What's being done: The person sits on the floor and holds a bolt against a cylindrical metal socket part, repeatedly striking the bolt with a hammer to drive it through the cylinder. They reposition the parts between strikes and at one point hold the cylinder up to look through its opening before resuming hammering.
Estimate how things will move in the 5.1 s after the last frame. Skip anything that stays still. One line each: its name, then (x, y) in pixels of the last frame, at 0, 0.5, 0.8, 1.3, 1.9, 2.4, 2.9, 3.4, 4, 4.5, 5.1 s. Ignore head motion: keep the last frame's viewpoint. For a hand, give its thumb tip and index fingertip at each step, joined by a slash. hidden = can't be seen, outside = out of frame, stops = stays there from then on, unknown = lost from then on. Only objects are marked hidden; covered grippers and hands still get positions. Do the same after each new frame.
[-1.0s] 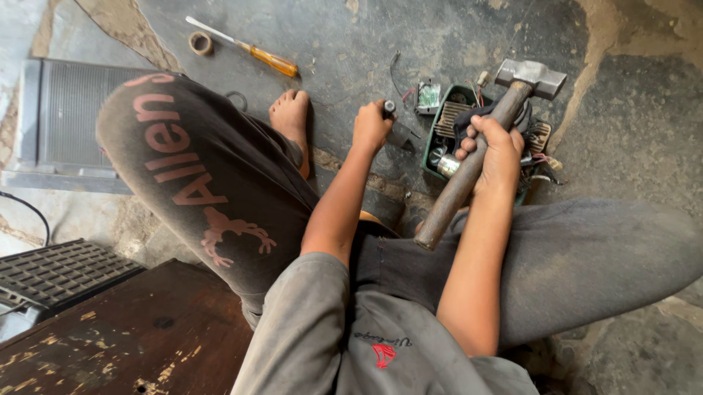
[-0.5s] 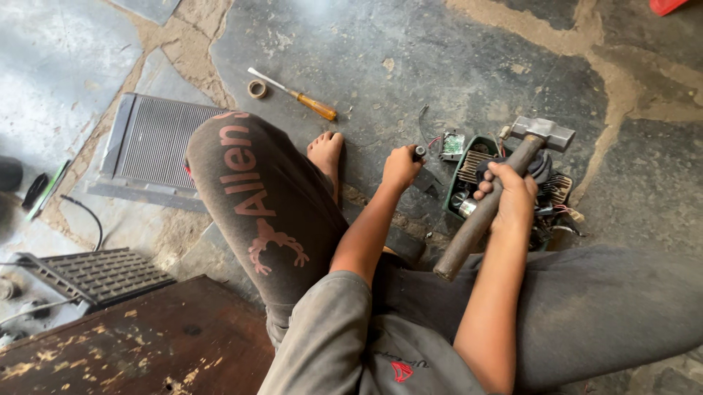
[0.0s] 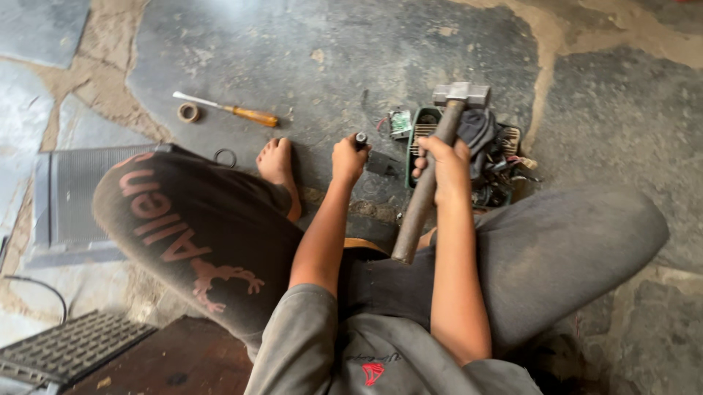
hammer with wooden handle: (439, 151) (440, 150) (436, 154) (479, 126) (424, 153) (367, 198) (362, 214) (362, 213) (397, 211) stops
metal bolt shaft: (359, 142) (363, 145) (363, 141) (353, 143) (350, 142) (322, 180) (326, 191) (330, 192) (344, 124) (359, 127) (357, 132)
left hand: (371, 144)/(363, 138) (373, 144)/(367, 138) (372, 143)/(365, 135) (363, 146)/(356, 141) (360, 143)/(353, 138) (330, 186)/(323, 180) (329, 202)/(325, 194) (332, 183)/(327, 177) (354, 120)/(347, 117) (369, 126)/(361, 126) (367, 131)/(360, 128)
right hand: (424, 138)/(427, 141) (423, 139)/(429, 141) (421, 140)/(427, 142) (448, 136)/(464, 116) (411, 166)/(420, 157) (358, 210)/(363, 205) (360, 229)/(365, 232) (360, 227)/(366, 230) (381, 224)/(385, 219) stops

